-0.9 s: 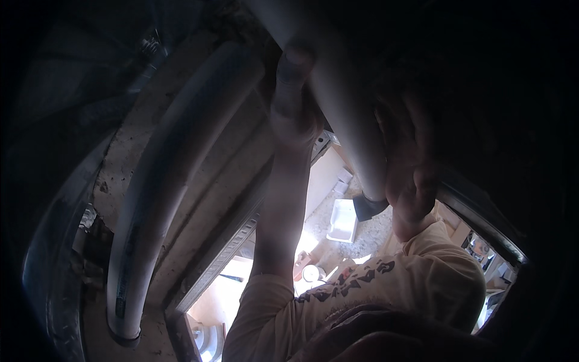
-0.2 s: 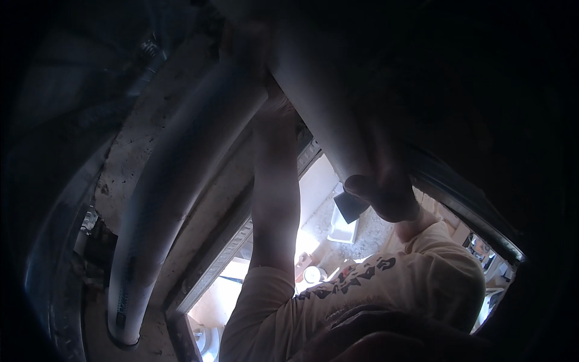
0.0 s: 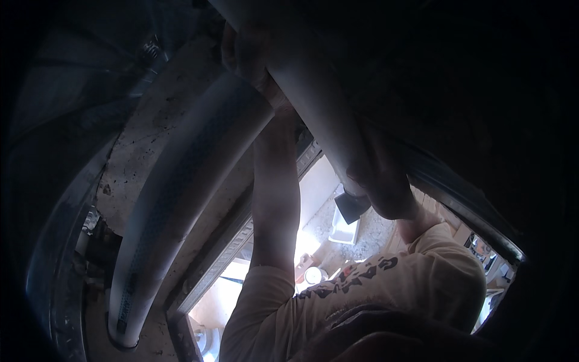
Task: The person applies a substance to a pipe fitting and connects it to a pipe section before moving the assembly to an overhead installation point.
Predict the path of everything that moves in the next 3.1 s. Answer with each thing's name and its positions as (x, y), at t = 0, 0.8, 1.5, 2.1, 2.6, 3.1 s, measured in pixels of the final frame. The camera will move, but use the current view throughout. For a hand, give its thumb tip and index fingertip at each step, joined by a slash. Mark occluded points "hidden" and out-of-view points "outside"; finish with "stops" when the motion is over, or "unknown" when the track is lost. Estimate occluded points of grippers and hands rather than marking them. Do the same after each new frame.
gray PVC pipe with elbow fitting: (315, 104) (311, 97) (320, 93) (316, 100) (325, 101) (328, 92)
left hand: (248, 21)/outside (237, 22)/outside outside (202, 16)/outside (232, 72)/(282, 44) (240, 71)/(287, 43)
right hand: (345, 173)/(353, 126) (343, 155)/(349, 109) (398, 168)/(394, 99) (348, 153)/(356, 107) (381, 142)/(381, 87) (414, 177)/(409, 106)

